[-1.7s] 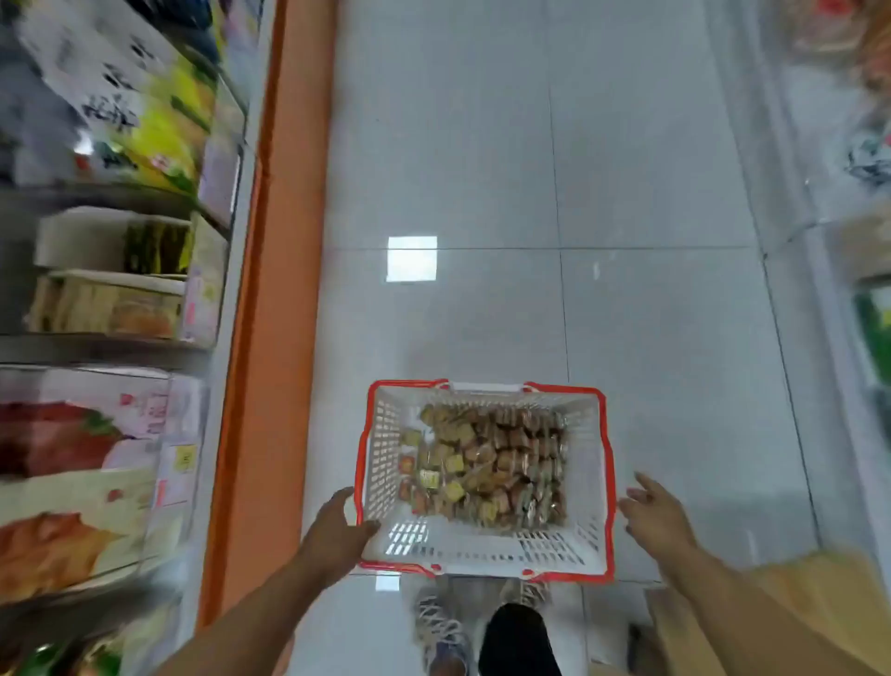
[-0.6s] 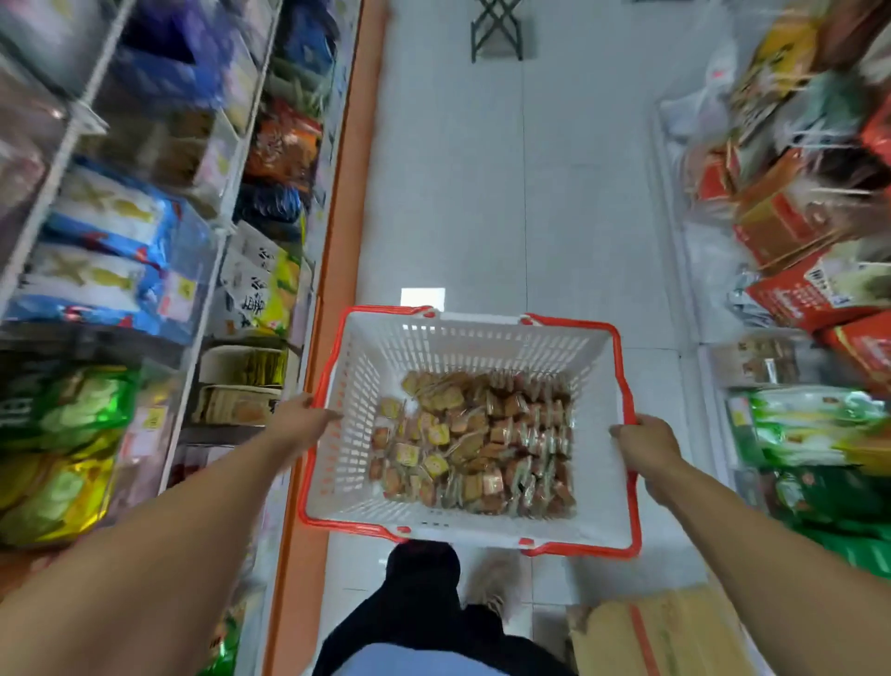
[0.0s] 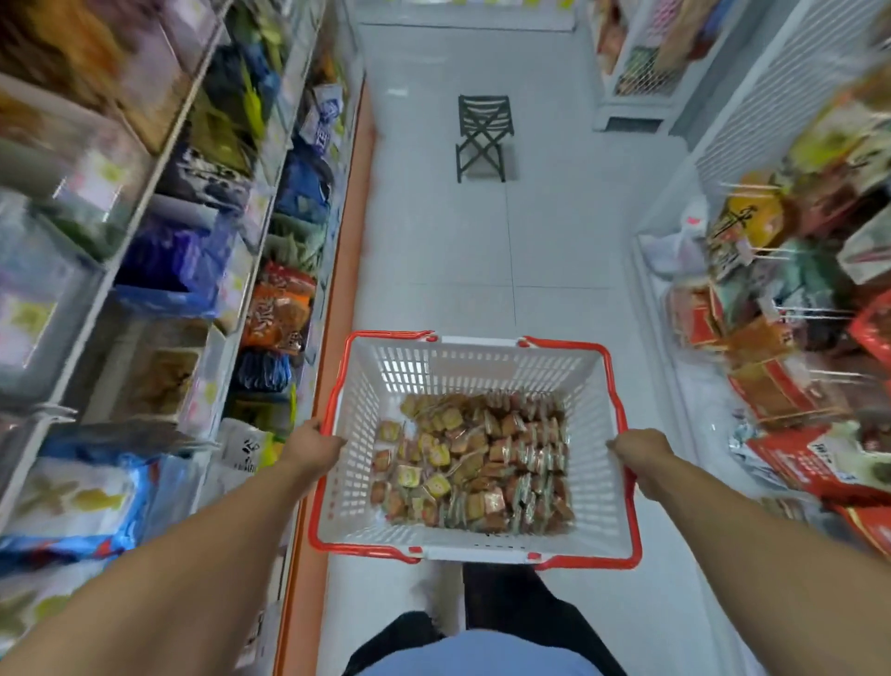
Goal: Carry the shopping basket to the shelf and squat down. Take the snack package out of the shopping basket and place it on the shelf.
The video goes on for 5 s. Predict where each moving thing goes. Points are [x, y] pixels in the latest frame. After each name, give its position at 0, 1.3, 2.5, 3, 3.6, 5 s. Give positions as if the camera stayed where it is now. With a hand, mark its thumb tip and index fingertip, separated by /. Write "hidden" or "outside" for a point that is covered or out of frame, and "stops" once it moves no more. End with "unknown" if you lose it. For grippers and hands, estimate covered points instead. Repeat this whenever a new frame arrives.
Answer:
white shopping basket with red handles: [476, 449] [450, 59] outside [406, 29] [409, 108] [396, 95]
left hand: [343, 439]/[327, 428] [367, 86]/[359, 95] [368, 2]/[370, 22] [398, 63]/[406, 76] [402, 149]/[403, 154] [393, 143]/[384, 150]
right hand: [613, 450]/[614, 454] [522, 60]/[526, 66] outside [409, 14]/[412, 20] [410, 89]/[411, 95] [397, 134]/[391, 137]

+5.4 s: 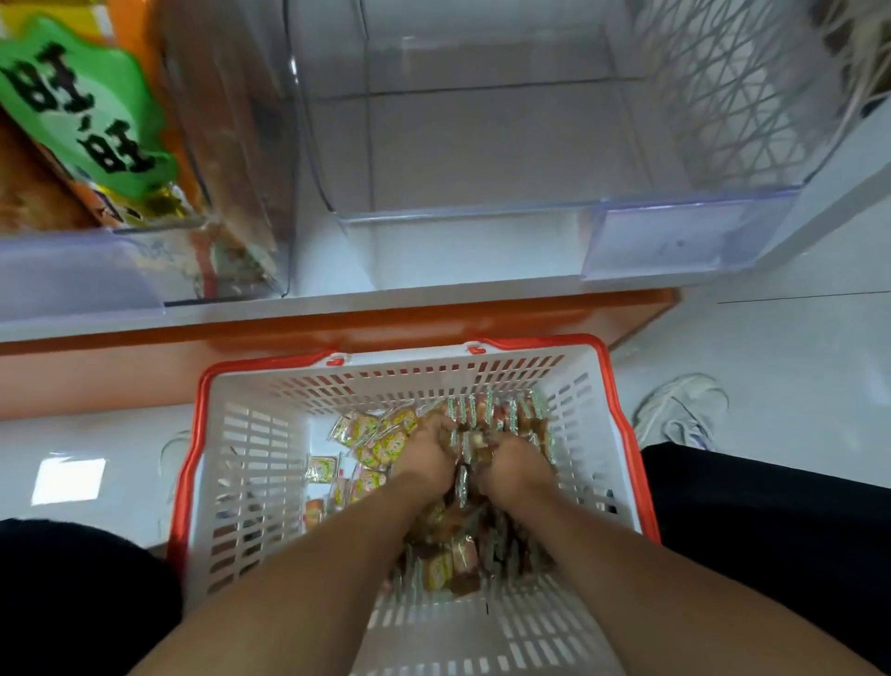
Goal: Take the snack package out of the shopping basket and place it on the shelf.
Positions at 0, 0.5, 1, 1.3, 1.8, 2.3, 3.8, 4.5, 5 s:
small clear-wrapped snack packets: hidden hidden [494, 468] hidden [363, 36] [466, 20] [391, 20] [381, 0] [381, 0]
small clear-wrapped snack packets: hidden hidden [429, 439] [373, 383] [379, 257] [304, 159] [385, 93] [355, 136] [384, 80]
left hand: [438, 452]/[454, 429] [414, 423]/[431, 409] [462, 406]/[483, 409] outside/[602, 191] [482, 100]/[485, 86] [432, 167]/[427, 115] [459, 129]/outside [447, 202]/[319, 1] [399, 156]/[346, 51]
right hand: [489, 465]/[487, 448] [470, 459]/[457, 440] [490, 494]/[454, 437] unknown

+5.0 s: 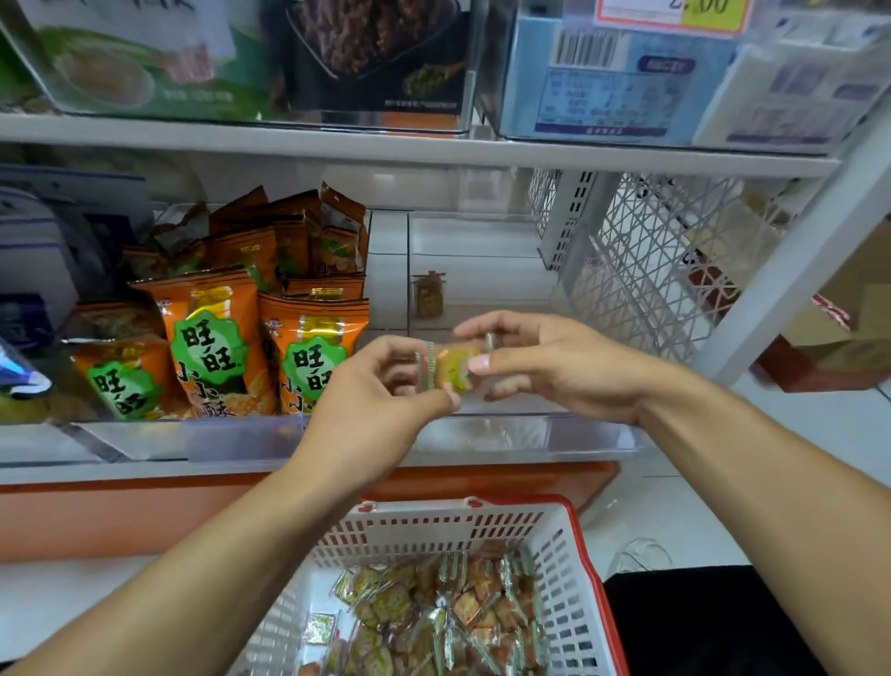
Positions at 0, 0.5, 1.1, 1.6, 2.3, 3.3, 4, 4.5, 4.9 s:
small clear-wrapped snack packets: [454, 367] [464, 331] [430, 312] stops
small clear-wrapped snack packets: hidden hidden hidden hidden hidden hidden [513, 507] [503, 398] [515, 402]
small clear-wrapped snack packets: hidden hidden hidden hidden hidden hidden [442, 516] [426, 442] [425, 461]
left hand: [459, 396]/[439, 355] [468, 385]/[415, 296] [476, 390]/[411, 292] [465, 417]/[415, 315] [441, 649]/[425, 587] [441, 636]/[435, 589] [474, 455]/[498, 482] [492, 439]/[482, 430] [465, 430]/[460, 441]
right hand: [473, 371]/[455, 343] [460, 348]/[459, 325] [440, 299]/[445, 276] [449, 299]/[450, 270] outside/[494, 640] [479, 641]/[459, 623] [476, 513]/[473, 477] [481, 380]/[464, 396] [517, 404]/[503, 368]

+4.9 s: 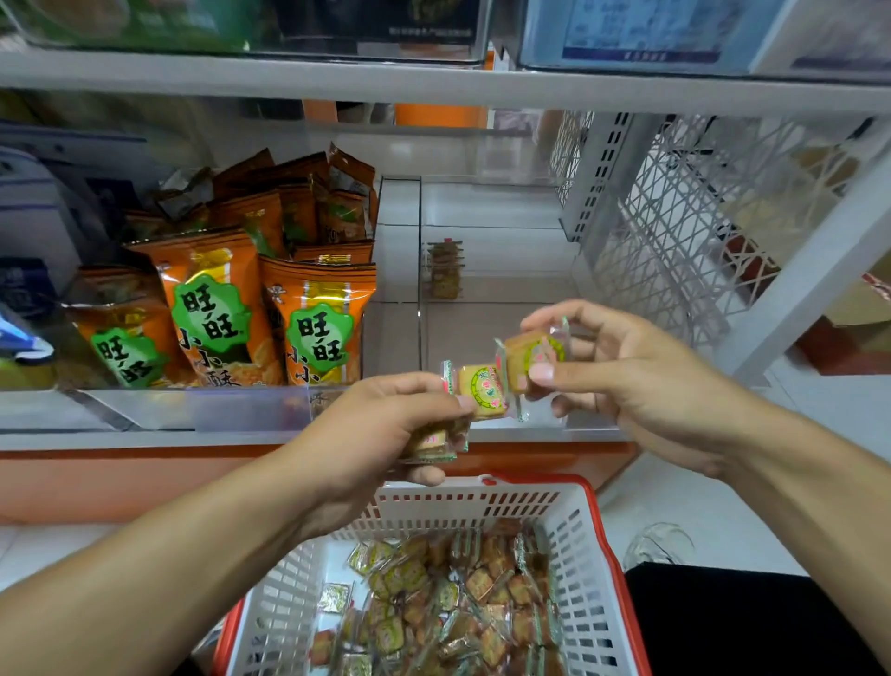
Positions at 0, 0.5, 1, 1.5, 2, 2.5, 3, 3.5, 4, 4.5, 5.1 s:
small clear-wrapped snack packets: [533, 362] [500, 385] [511, 308] [448, 295] stops
small clear-wrapped snack packets: [434, 435] [423, 426] [431, 360] [440, 373] [431, 374] [405, 345] [439, 345] [453, 335] [480, 313] [447, 323] [446, 322]
left hand: [478, 404]/[472, 415] [465, 362]/[491, 390] [478, 358]/[433, 291] [491, 362]/[428, 290] [407, 316]/[425, 301] [392, 316]/[389, 280] [443, 355]/[418, 300] [462, 356]/[439, 279] [476, 375]/[410, 291] [474, 390]/[419, 292] [400, 444]/[398, 369]
right hand: [534, 376]/[520, 338] [514, 391]/[481, 371] [503, 328]/[495, 307] [452, 300]/[462, 284] [470, 271]/[471, 248] [399, 403]/[434, 303] [468, 337]/[475, 305] [465, 314]/[436, 327] [478, 333]/[473, 310] [457, 309]/[476, 278] [445, 330]/[455, 334]

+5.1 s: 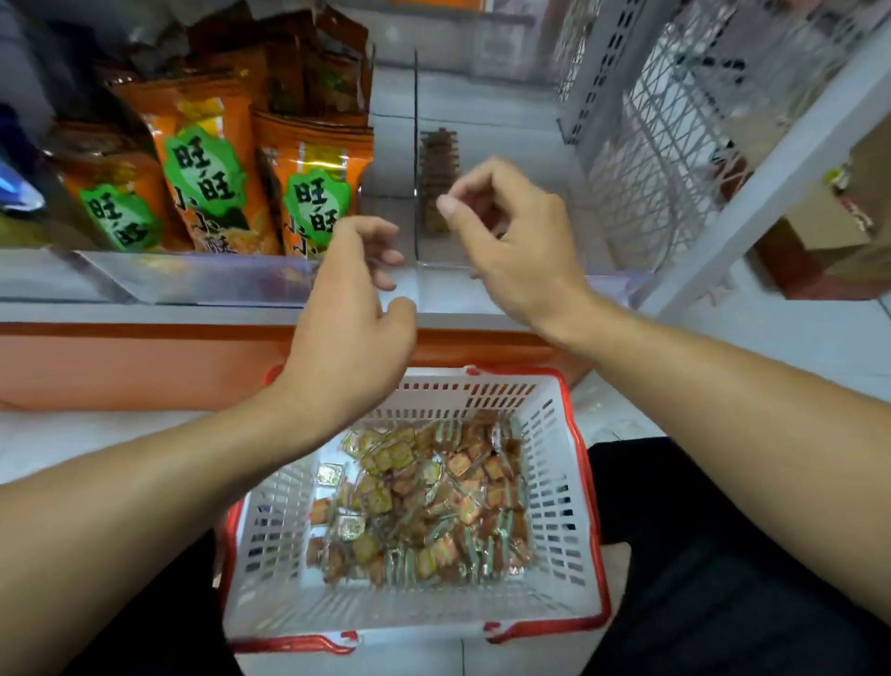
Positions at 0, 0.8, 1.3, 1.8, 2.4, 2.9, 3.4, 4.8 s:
small clear-wrapped snack packets: hidden hidden hidden [477, 495] [464, 247] [470, 245] [500, 253] [437, 199]
small clear-wrapped snack packets: hidden hidden hidden [429, 489] [449, 314] [421, 251] [428, 256] [414, 229]
left hand: [399, 300]/[396, 233] [411, 591]/[441, 522] [418, 547]/[433, 531] [414, 487]/[441, 477] [437, 300]/[488, 278] [482, 296]/[477, 256] [466, 279]/[461, 265] [453, 245]/[440, 217]
right hand: [443, 196]/[452, 202] [519, 571]/[469, 521] [488, 559]/[465, 550] [466, 508]/[479, 482] [482, 214]/[456, 205] [480, 226]/[486, 229] [511, 252]/[477, 256] [442, 171]/[454, 164]

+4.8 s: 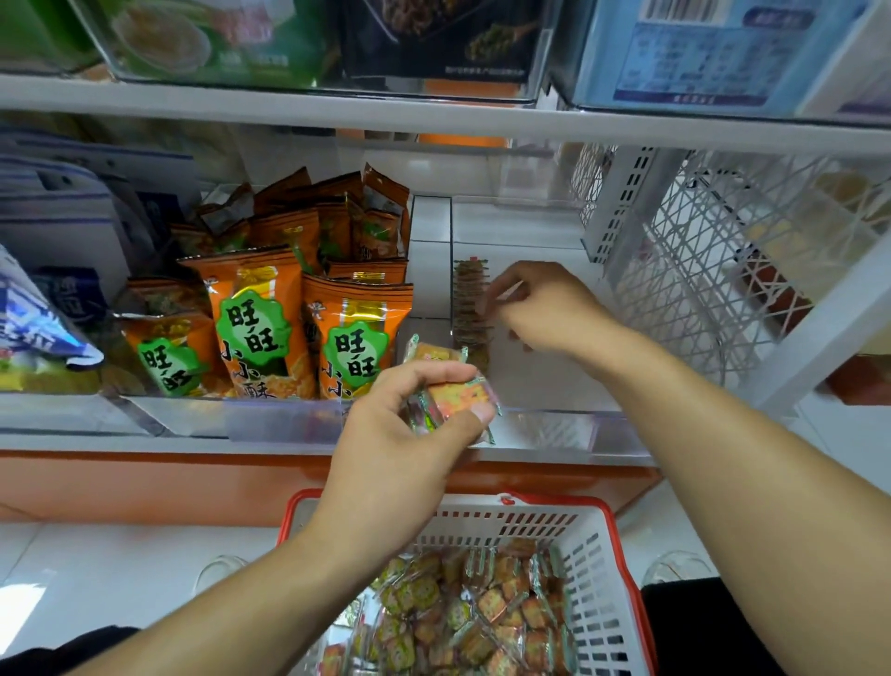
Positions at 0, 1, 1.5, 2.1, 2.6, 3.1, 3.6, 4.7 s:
small clear-wrapped snack packets: [452, 390] [493, 390] [486, 449] [509, 395] [499, 405] [507, 389] [508, 364] [473, 386]
small clear-wrapped snack packet: [425, 415] [438, 440] [452, 487] [462, 448] [464, 447] [460, 443] [448, 433] [458, 433]
left hand: [493, 410]/[479, 375] [496, 436]/[458, 369] [466, 401]/[505, 415] [469, 393]/[495, 382] [461, 386]/[503, 382] [474, 376]/[505, 389] [456, 378]/[451, 364] [434, 445]/[445, 374]
right hand: [477, 309]/[488, 302] [515, 396]/[501, 386] [510, 462]/[500, 429] [547, 406]/[521, 354] [518, 423]/[492, 408] [546, 405]/[507, 375] [521, 371]/[504, 342] [483, 356]/[491, 328]

